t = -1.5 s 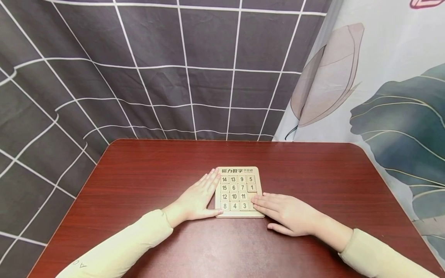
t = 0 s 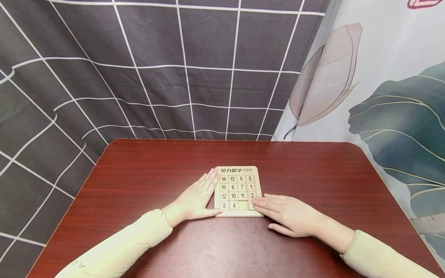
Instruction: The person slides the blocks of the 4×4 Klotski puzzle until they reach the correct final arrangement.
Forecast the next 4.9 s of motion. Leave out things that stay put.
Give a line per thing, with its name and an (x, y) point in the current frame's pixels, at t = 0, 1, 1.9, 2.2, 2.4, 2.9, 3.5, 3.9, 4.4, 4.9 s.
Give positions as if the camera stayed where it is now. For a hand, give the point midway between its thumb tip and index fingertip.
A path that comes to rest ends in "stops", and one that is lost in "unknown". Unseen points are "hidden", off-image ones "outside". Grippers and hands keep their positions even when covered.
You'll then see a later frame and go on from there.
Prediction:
wooden number tile 8: (225, 205) (225, 205) (225, 205) (225, 206) (233, 206) stops
wooden number tile 12: (224, 196) (224, 196) (224, 196) (224, 196) (224, 196) (224, 196) (224, 205) stops
wooden number tile 15: (223, 187) (223, 187) (223, 187) (223, 187) (223, 187) (223, 187) (223, 187) (224, 187) (224, 195) (224, 196)
right hand: (262, 217) (248, 217) (240, 218) (236, 219) (242, 218) (237, 211) (234, 217) (233, 206) (231, 203) (232, 200)

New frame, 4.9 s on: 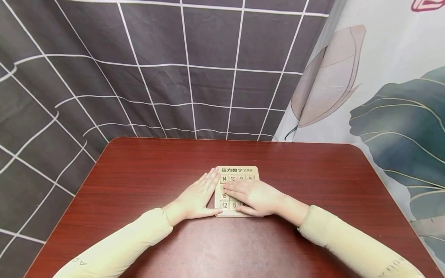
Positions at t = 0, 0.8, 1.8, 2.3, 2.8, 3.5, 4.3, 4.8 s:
wooden number tile 13: (233, 178) (233, 178) (225, 178) stops
right hand: (232, 200) (232, 199) (231, 189) (246, 186) (240, 188) (257, 186) (250, 186) (258, 194)

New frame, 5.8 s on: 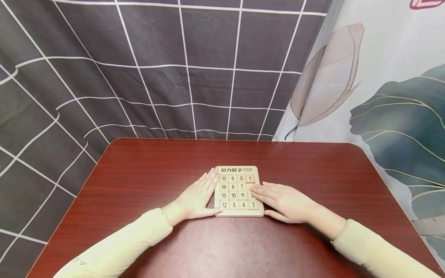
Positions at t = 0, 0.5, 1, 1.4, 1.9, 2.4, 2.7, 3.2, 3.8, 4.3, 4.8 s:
wooden number tile 3: (253, 205) (253, 205) (253, 204) (253, 201) (252, 196) (252, 195) (252, 195) (252, 195) (252, 195) hidden hidden
wooden number tile 4: (243, 205) (243, 205) (243, 205) (243, 205) (243, 205) (244, 205) (253, 205) hidden hidden hidden hidden
right hand: (260, 203) (259, 194) (260, 211) (260, 210) (257, 207) (255, 217) (262, 216) (250, 216) (252, 216) (240, 217) (242, 216)

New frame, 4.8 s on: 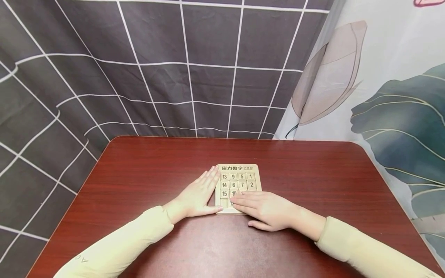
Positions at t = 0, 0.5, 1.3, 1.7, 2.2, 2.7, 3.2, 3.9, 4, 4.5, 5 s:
wooden number tile 15: (225, 194) (225, 194) (225, 202) stops
wooden number tile 14: (225, 185) (225, 185) (225, 185) (225, 185) (225, 191) stops
wooden number tile 9: (234, 176) (234, 176) (234, 176) (234, 176) (234, 176) (234, 176) (234, 176) (233, 177) (233, 176) (224, 177) (225, 177)
right hand: (243, 214) (242, 210) (235, 215) (233, 203) (232, 202) (232, 195) (231, 192) (240, 188) (239, 188) (232, 187) (249, 186)

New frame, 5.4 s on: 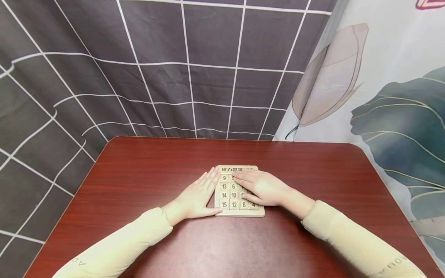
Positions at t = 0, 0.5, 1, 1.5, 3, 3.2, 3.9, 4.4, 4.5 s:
wooden number tile 2: hidden (252, 187) (252, 187) (251, 185) (251, 178) stops
wooden number tile 3: hidden (252, 195) (252, 195) (252, 195) (252, 189) stops
wooden number tile 4: (254, 205) (254, 205) (254, 205) (254, 205) (254, 205) (254, 205) (254, 204) (253, 195) (253, 195)
right hand: (241, 188) (256, 188) (255, 189) (256, 192) (259, 200) (259, 197) (261, 213) (258, 207) (257, 210)

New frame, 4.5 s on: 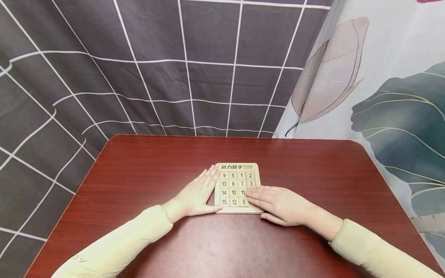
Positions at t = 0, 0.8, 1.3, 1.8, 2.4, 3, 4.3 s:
wooden number tile 8: (244, 202) (253, 203) hidden hidden hidden hidden hidden
wooden number tile 15: (225, 202) (225, 202) (225, 202) (225, 202) (225, 202) hidden (234, 202)
right hand: (256, 208) (259, 213) (244, 213) (252, 213) (234, 213) (243, 211) (236, 197)

